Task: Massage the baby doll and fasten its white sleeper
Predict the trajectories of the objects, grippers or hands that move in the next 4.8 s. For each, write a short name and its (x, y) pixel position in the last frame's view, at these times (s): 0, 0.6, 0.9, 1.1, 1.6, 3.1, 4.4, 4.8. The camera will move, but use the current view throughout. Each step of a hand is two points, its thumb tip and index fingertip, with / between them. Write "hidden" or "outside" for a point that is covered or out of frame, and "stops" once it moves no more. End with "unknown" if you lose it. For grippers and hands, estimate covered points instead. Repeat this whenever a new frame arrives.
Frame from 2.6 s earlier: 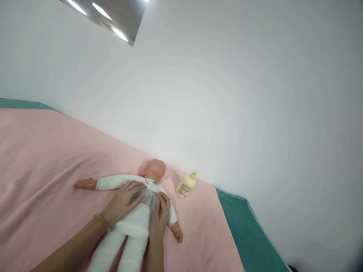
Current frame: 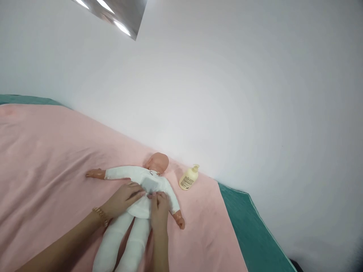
left hand: (145, 192)/(144, 196) (153, 172)/(150, 180) (151, 173)/(152, 177) (151, 174)/(151, 179) (150, 176)/(152, 176) (135, 179)/(138, 184) (140, 201)/(137, 209) (138, 201)/(142, 201)
right hand: (156, 191)/(147, 196) (156, 178)/(151, 181) (156, 179)/(152, 178) (155, 179)/(150, 180) (154, 178)/(152, 175) (159, 200)/(150, 200) (149, 204)/(141, 206) (150, 206)/(144, 205)

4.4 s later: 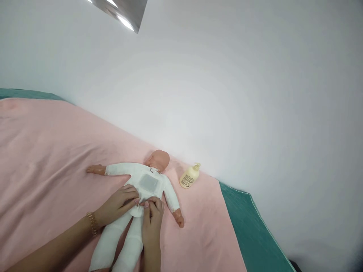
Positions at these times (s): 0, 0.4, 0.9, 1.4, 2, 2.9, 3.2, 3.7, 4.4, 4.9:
left hand: (140, 198)/(136, 206) (137, 198)/(142, 199) (137, 198)/(142, 196) (138, 198)/(143, 196) (140, 197)/(145, 194) (151, 174)/(149, 180) (150, 174)/(152, 176) (151, 175)/(152, 177) (150, 176)/(154, 173) (151, 176)/(155, 173)
right hand: (149, 202)/(140, 203) (150, 204)/(143, 202) (149, 205)/(148, 196) (149, 203)/(145, 198) (148, 199)/(145, 194) (156, 178)/(150, 180) (156, 178)/(152, 177) (155, 178)/(152, 177) stops

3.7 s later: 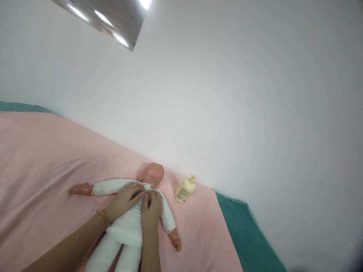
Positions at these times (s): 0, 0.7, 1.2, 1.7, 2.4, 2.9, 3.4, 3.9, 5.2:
left hand: (144, 192)/(145, 193) (143, 192)/(148, 188) (144, 192)/(148, 189) (144, 192)/(147, 189) (124, 220)/(123, 232) (129, 220)/(122, 234) (133, 219)/(123, 231) (132, 223)/(132, 227) (129, 216)/(135, 216)
right hand: (148, 195)/(145, 193) (147, 195)/(145, 189) (146, 194)/(144, 190) (145, 193)/(146, 187) (142, 234)/(130, 240) (139, 229)/(128, 240) (141, 225)/(131, 230) (143, 226)/(134, 225) (141, 227)/(142, 214)

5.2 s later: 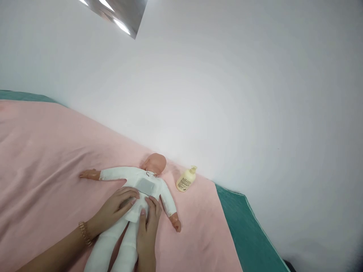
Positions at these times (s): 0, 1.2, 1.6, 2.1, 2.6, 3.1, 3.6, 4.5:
left hand: (135, 199)/(140, 199) (144, 179)/(142, 187) (151, 175)/(148, 182) (149, 178)/(150, 182) (149, 179)/(151, 181) (149, 179)/(150, 180) (148, 179)/(150, 177) (138, 201)/(136, 211)
right hand: (146, 209)/(146, 198) (157, 190)/(150, 193) (155, 178)/(149, 180) (153, 181)/(149, 180) (153, 181)/(150, 180) (153, 181)/(149, 180) (153, 181)/(149, 178) (147, 209)/(137, 215)

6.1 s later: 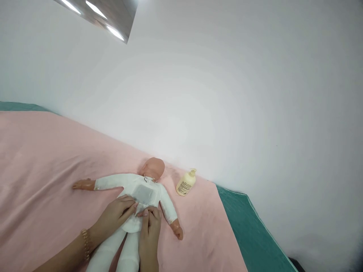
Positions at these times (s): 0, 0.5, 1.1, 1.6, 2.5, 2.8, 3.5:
left hand: (138, 203)/(132, 215) (137, 204)/(138, 211) (138, 204)/(141, 206) (144, 183)/(140, 193) (145, 182)/(147, 186) (145, 183)/(148, 185) (145, 184)/(148, 181)
right hand: (148, 210)/(138, 216) (148, 211)/(140, 211) (146, 211)/(141, 205) (157, 189)/(150, 192) (152, 186)/(146, 188) (153, 186)/(147, 186) (151, 186)/(148, 182)

